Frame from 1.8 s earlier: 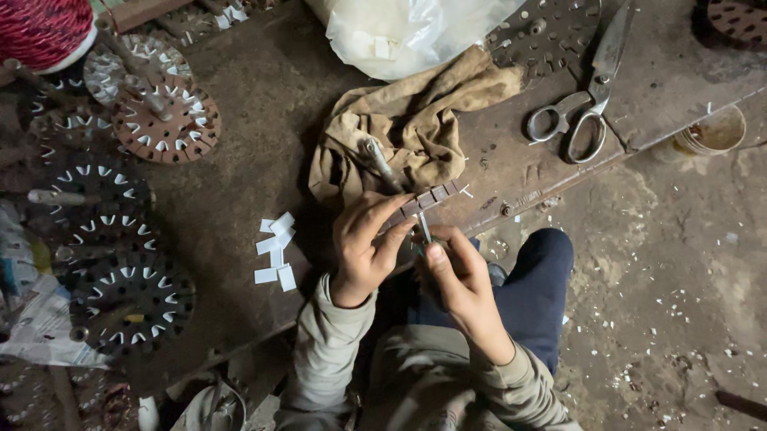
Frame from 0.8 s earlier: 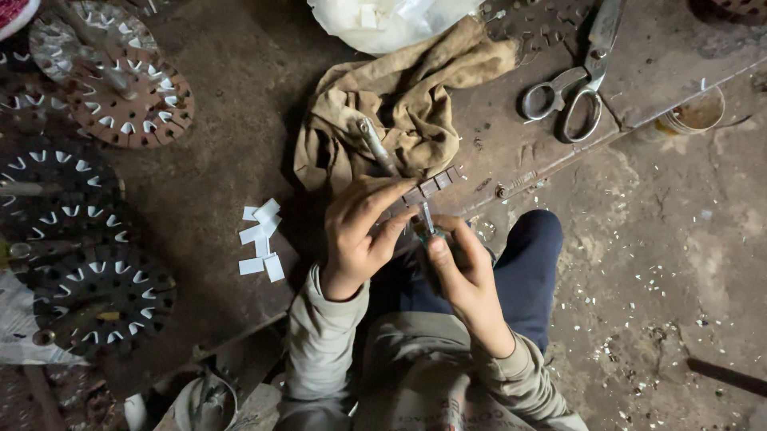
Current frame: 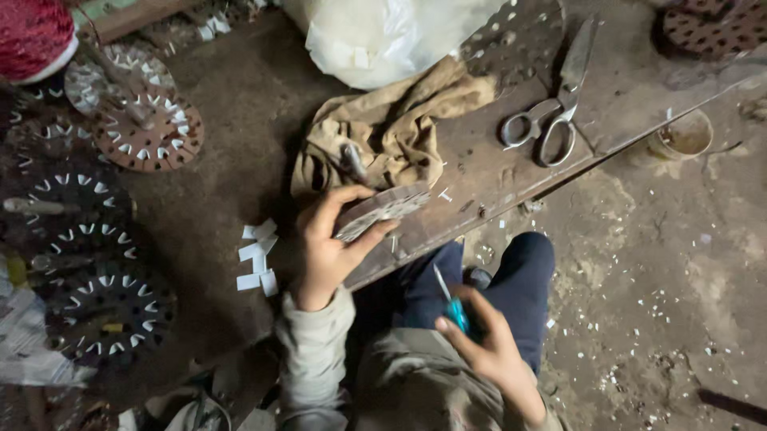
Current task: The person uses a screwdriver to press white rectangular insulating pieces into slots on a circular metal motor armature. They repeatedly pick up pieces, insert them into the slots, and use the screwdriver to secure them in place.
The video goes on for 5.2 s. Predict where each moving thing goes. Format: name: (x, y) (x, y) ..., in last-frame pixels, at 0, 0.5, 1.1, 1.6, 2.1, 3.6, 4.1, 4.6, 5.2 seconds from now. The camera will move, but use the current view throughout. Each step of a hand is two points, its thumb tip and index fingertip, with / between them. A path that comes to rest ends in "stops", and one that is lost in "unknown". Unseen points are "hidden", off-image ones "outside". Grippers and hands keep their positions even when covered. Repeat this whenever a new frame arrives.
slotted metal motor armature with white face: (383, 208) (407, 227) (423, 222) (400, 201) (391, 196) (393, 198) (396, 195) (395, 201) (398, 205)
teal-handled screwdriver: (455, 311) (483, 348) (477, 343) (456, 316) (416, 238) (410, 236) (402, 238) (402, 264) (414, 242)
left hand: (393, 217)/(370, 191) (422, 236)/(415, 213) (410, 238)/(414, 216) (392, 213)/(382, 193) (383, 202)/(372, 185) (383, 205)/(373, 189) (384, 204)/(376, 187) (385, 206)/(377, 190) (393, 211)/(381, 196)
right hand: (440, 325)/(448, 304) (478, 333)/(471, 332) (470, 329)/(465, 332) (452, 319)/(444, 307) (412, 245)/(407, 233) (401, 244)/(397, 231) (402, 240)/(388, 240) (408, 246)/(394, 257) (407, 243)/(406, 233)

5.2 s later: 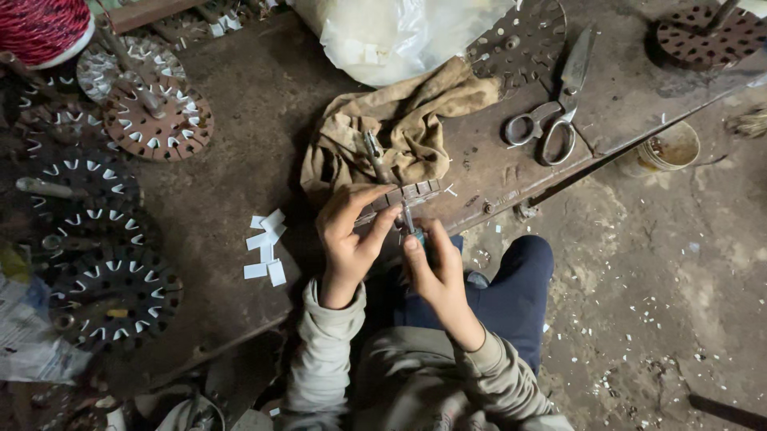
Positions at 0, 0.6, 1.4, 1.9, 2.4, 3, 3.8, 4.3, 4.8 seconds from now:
slotted metal motor armature with white face: (401, 198) (402, 196) (405, 195) (397, 192) (400, 193) (406, 192) (370, 214) (364, 232) (364, 232)
teal-handled screwdriver: (415, 237) (404, 251) (410, 239) (412, 232) (409, 229) (405, 257) (446, 309) (427, 293) (407, 272)
left hand: (396, 204)/(385, 188) (400, 201)/(391, 184) (392, 201)/(383, 186) (385, 197)/(376, 182) (388, 198)/(381, 183) (387, 196)/(379, 182) (368, 228)/(339, 208) (368, 249)/(350, 226) (349, 256)/(340, 241)
right hand: (408, 238)/(407, 229) (415, 239)/(406, 253) (401, 242)/(401, 248) (407, 237)/(410, 242) (404, 234)/(400, 235) (419, 231)/(394, 254) (436, 314)/(441, 320) (423, 304)/(420, 282) (411, 284)/(407, 271)

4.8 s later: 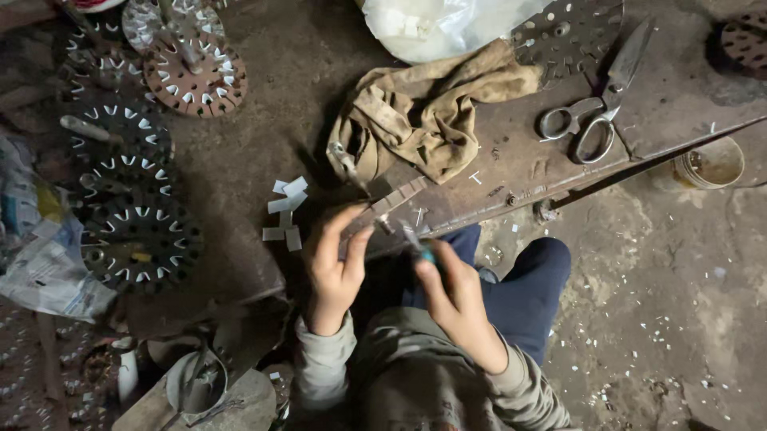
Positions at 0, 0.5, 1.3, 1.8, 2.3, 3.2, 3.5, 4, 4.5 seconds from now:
slotted metal motor armature with white face: (386, 204) (384, 214) (371, 209) (449, 253) (442, 224) (431, 173) stops
teal-handled screwdriver: (423, 253) (464, 309) (527, 288) (500, 251) (507, 146) (475, 120) stops
white rectangular insulating piece: (294, 238) (294, 238) hidden hidden hidden (298, 231) (305, 247) (297, 251) (418, 282)
white rectangular insulating piece: (273, 233) (273, 233) (273, 233) hidden hidden (278, 219) (281, 225) (285, 234) (290, 242)
left hand: (367, 227)/(360, 211) (362, 233)/(352, 217) (345, 198)/(339, 188) (441, 215)/(428, 202) unknown
right hand: (425, 266)/(423, 252) (453, 291)/(444, 258) (529, 298)/(543, 280) (496, 264)/(535, 245) (500, 163)/(526, 150) (386, 282)/(390, 280) (369, 288)/(372, 284) (383, 294)/(387, 289) (425, 282)/(424, 274)

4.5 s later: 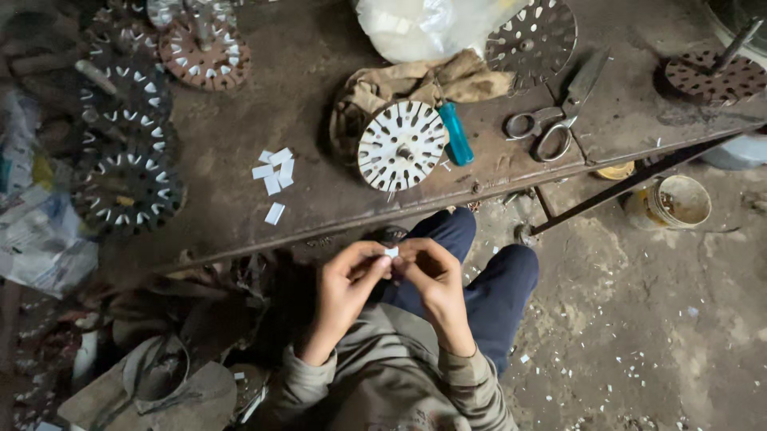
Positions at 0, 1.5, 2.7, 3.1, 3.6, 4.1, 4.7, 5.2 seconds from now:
large metal scissors: (562, 113) (562, 113) (562, 113) (562, 113) (562, 113) (587, 122) (564, 156) (538, 235)
left hand: (384, 261)/(384, 253) (388, 139)/(384, 111) (382, 132)/(385, 118) (379, 126)/(383, 116) (373, 126)/(384, 121) (380, 127)/(387, 108) (387, 130)/(393, 113) (380, 132)/(386, 115)
right hand: (399, 259)/(398, 251) (395, 131)/(414, 97) (408, 131)/(430, 103) (400, 135)/(410, 120) (407, 132)/(422, 137) (547, 129)/(571, 131) (534, 199)/(571, 183) (524, 242)/(507, 262)

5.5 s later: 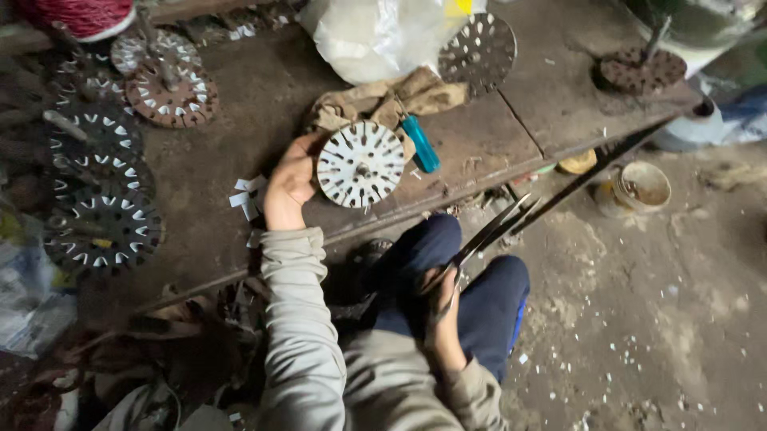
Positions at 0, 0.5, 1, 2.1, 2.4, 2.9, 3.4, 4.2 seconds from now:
large metal scissors: (465, 254) (413, 253) (361, 259) (347, 269) (346, 261) (407, 343) (394, 319) (394, 319)
white rectangular insulating piece: hidden hidden (312, 197) (325, 240) (318, 228) (373, 269) (395, 265) (358, 220)
left hand: (332, 160)/(338, 131) (318, 127)/(322, 118) (313, 201)/(309, 192) (321, 238)/(317, 234) (318, 233)/(313, 228) (363, 279)/(361, 267) (386, 271)/(387, 261) (353, 231)/(351, 226)
right hand: (452, 263)/(428, 274) (391, 278)/(386, 282) (349, 297)/(358, 280) (341, 285)/(354, 277) (345, 286)/(364, 284) (444, 356)/(430, 325) (404, 275)/(403, 266) (365, 227)/(359, 210)

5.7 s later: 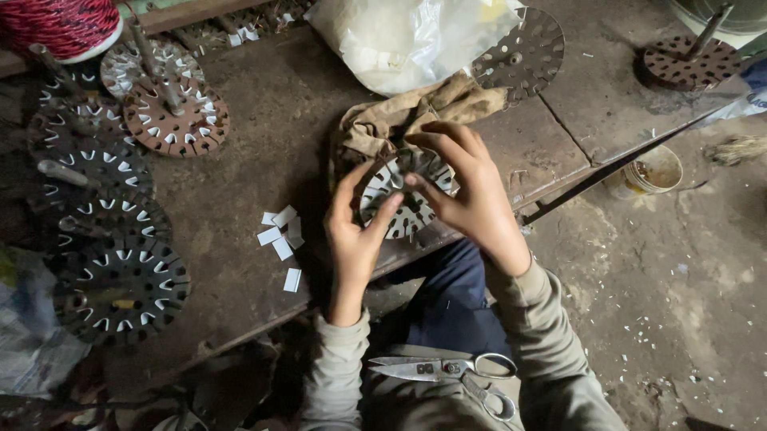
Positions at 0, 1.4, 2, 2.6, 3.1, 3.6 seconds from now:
large metal scissors: (452, 370) (463, 372) (372, 311) (371, 307) (450, 373) (454, 366)
white rectangular insulating piece: (292, 280) (310, 284) (345, 291) (342, 293) (379, 299) (441, 299)
left hand: (395, 194)/(371, 165) (327, 309)/(313, 291) (347, 301)/(340, 290) (346, 296)/(340, 290) (374, 309)/(370, 298) (439, 310)/(436, 305)
right hand: (410, 184)/(419, 137) (483, 399)/(485, 375) (373, 367)/(377, 314) (374, 338)/(393, 331) (484, 392)/(472, 350) (453, 302)/(451, 294)

